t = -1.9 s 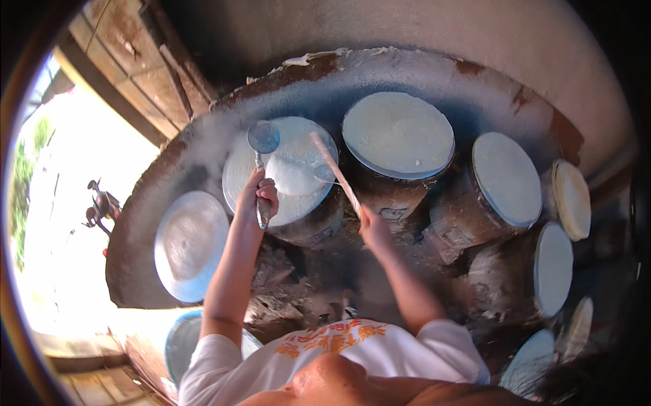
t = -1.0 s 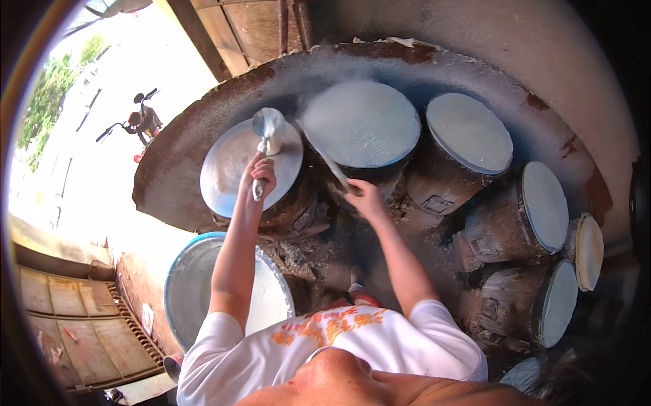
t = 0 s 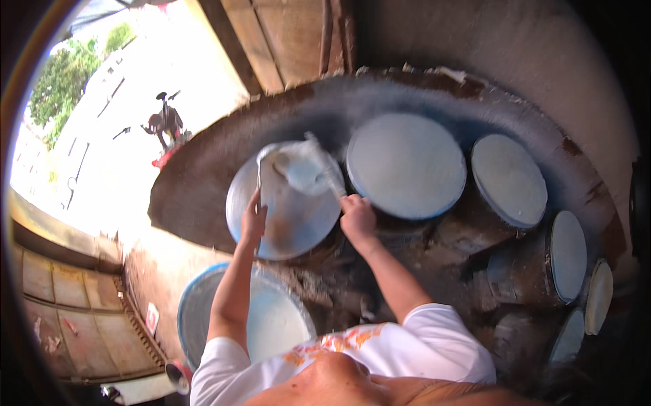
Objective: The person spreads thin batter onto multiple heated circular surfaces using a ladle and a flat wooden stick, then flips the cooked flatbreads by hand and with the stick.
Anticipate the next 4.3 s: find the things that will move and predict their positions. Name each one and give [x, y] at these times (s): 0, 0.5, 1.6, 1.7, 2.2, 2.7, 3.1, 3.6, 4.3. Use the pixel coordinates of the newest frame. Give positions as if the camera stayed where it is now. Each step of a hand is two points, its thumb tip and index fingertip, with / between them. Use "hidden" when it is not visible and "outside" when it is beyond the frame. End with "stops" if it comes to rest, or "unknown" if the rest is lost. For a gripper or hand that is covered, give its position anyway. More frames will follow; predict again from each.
metal ladle: [259, 188] [229, 210] [222, 234] [223, 231] [212, 221] [218, 211] [190, 241] [176, 291] [237, 244]
flat wooden stick: [328, 171] [298, 178] [280, 196] [284, 190] [271, 178] [302, 212] [302, 199] [306, 259] [323, 206]
left hand: [265, 208]/[259, 189] [229, 222]/[231, 236] [243, 254]/[229, 245] [243, 253]/[230, 242] [233, 247]/[223, 233] [234, 239]/[254, 251] [217, 282]/[223, 260] [217, 332]/[186, 300] [270, 282]/[243, 253]
right hand: [347, 212]/[341, 202] [320, 202]/[313, 195] [327, 193]/[316, 192] [332, 184]/[319, 184] [312, 176]/[300, 174] [353, 199]/[342, 201] [353, 238]/[344, 226] [309, 274]/[310, 266] [344, 232]/[342, 217]

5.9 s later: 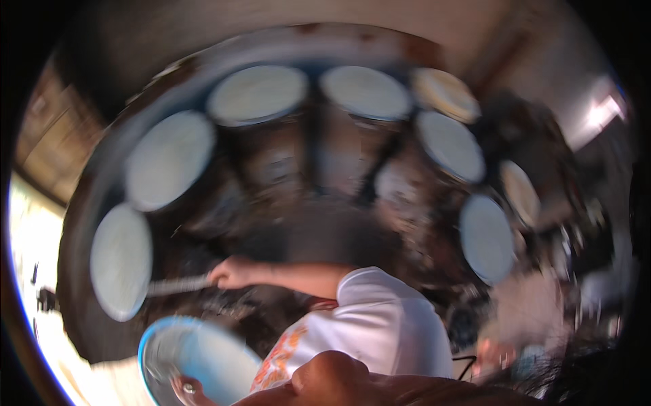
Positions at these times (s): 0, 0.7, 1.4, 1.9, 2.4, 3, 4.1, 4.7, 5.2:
flat wooden stick: [183, 284] [352, 140] [343, 93] [341, 110] [358, 111] [298, 48] [462, 91] [558, 232] [547, 231]
thin round flatbread: [258, 94] [258, 94] [258, 94] [258, 94] [266, 92] [255, 74] [401, 117] [538, 194] [521, 203]
left hand: [139, 320]/[143, 322] [136, 289]/[148, 293] [283, 115]/[282, 116] [286, 133]/[284, 124] [289, 96]/[287, 95] [249, 53]/[244, 55] [379, 72]/[383, 62] [519, 172]/[518, 172] [467, 147]/[475, 146]
right hand: [219, 287]/[209, 279] [371, 179]/[373, 178] [366, 114]/[368, 106] [382, 125]/[378, 112] [389, 140]/[391, 128] [304, 76]/[306, 79] [443, 122]/[451, 122] [540, 222]/[541, 225] [525, 253]/[526, 249]

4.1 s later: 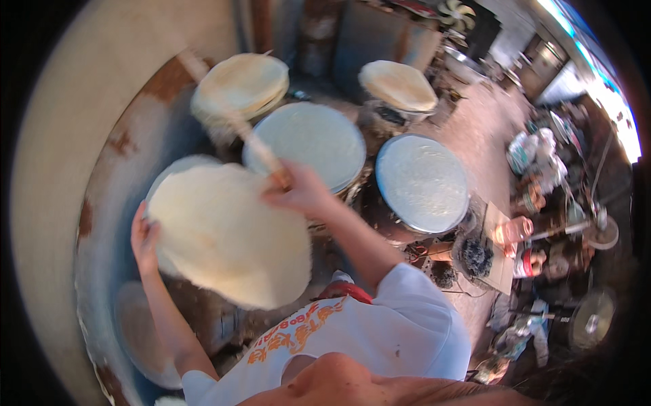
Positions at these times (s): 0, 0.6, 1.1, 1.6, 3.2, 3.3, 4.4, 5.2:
flat wooden stick: [236, 122] [464, 74] [451, 82] [403, 123] [433, 66] [427, 64] [271, 227] [264, 180]
thin round flatbread: [230, 233] [412, 64] [402, 86] [402, 86] hidden hidden hidden hidden
thin round flatbread: [307, 145] [307, 145] [307, 145] [305, 150] [394, 80] [387, 80] [368, 85] [368, 85]
left hand: [156, 223]/[145, 202] [377, 71]/[375, 71] [310, 133]/[315, 121] [303, 191]/[304, 185] [350, 65]/[352, 59] [333, 70]/[333, 64] [185, 297]/[178, 290] [180, 300]/[176, 295]
right hand: [268, 197]/[274, 182] [439, 84]/[442, 84] [454, 124]/[449, 119] [410, 172]/[403, 164] [421, 92]/[426, 94] [422, 94]/[426, 95] [326, 208]/[313, 198] [311, 207]/[312, 190]

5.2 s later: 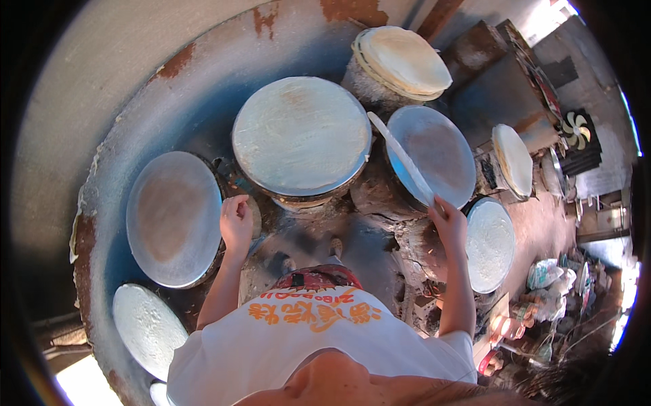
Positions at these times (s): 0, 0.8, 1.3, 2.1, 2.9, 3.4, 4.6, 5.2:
metal ladle: hidden hidden outside outside outside outside [178, 220] [154, 215]
flat wooden stick: [406, 162] [352, 89] [237, 402] outside outside outside [230, 223] [195, 213]
left hand: [245, 206]/[246, 199] [280, 275]/[276, 269] outside outside outside outside [184, 240]/[176, 219] [159, 220]/[150, 204]
right hand: [430, 212]/[436, 200] [393, 125]/[388, 114] [261, 376]/[247, 380] outside outside outside [239, 250]/[238, 233] [220, 242]/[211, 224]

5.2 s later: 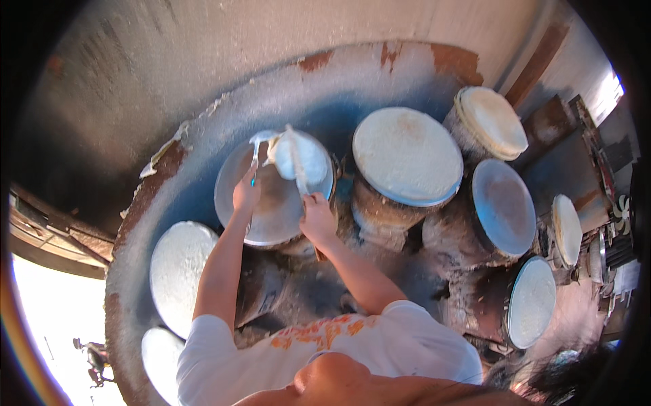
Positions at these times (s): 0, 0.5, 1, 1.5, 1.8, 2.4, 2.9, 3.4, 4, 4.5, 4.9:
metal ladle: [254, 173] [224, 188] [211, 202] [219, 213] [225, 233] [228, 251] [274, 242] [221, 244] [192, 309] [217, 280] [271, 217]
flat wooden stick: [302, 183] [307, 171] [276, 158] [270, 156] [272, 174] [261, 191] [284, 161] [327, 192] [292, 231] [322, 216] [314, 193]
left hand: [258, 179]/[255, 162] [231, 195]/[223, 181] [217, 209]/[207, 198] [235, 217]/[214, 212] [240, 234]/[217, 230] [249, 257]/[227, 254] [298, 263]/[276, 254] [242, 262]/[223, 246] [207, 323]/[188, 298] [235, 293]/[210, 268] [274, 225]/[262, 208]
right hand: [314, 216]/[313, 198] [322, 206]/[316, 194] [307, 186]/[296, 178] [310, 158]/[298, 156] [315, 164]/[302, 162] [299, 159]/[285, 162] [334, 155]/[320, 155] [354, 205]/[344, 203] [292, 242]/[294, 235] [331, 228]/[328, 220] [343, 220]/[336, 213]

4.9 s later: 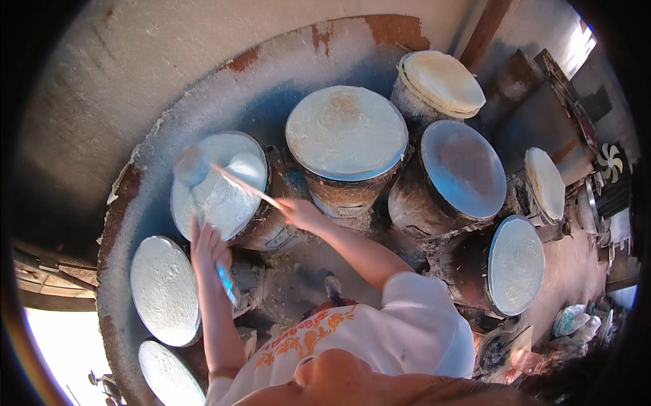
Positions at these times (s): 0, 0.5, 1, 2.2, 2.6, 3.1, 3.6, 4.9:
metal ladle: [203, 218] [197, 217] [227, 237] [495, 194] [488, 166] [451, 154] [444, 140] [460, 202]
flat wooden stick: [251, 189] [261, 169] [258, 233] [486, 231] [497, 190] [496, 200] [491, 166] [466, 157]
left hand: [205, 225]/[196, 211] [194, 211]/[193, 224] [224, 231]/[228, 236] [495, 191]/[490, 196] [492, 172]/[490, 167] [454, 155]/[456, 144] [444, 153]/[443, 139] [452, 230]/[447, 214]
right hand: [283, 210]/[278, 205] [289, 191]/[284, 183] [277, 248]/[273, 242] [475, 244]/[481, 233] [481, 223]/[486, 214] [480, 226]/[483, 216] [487, 203]/[487, 194] [490, 180]/[488, 171]

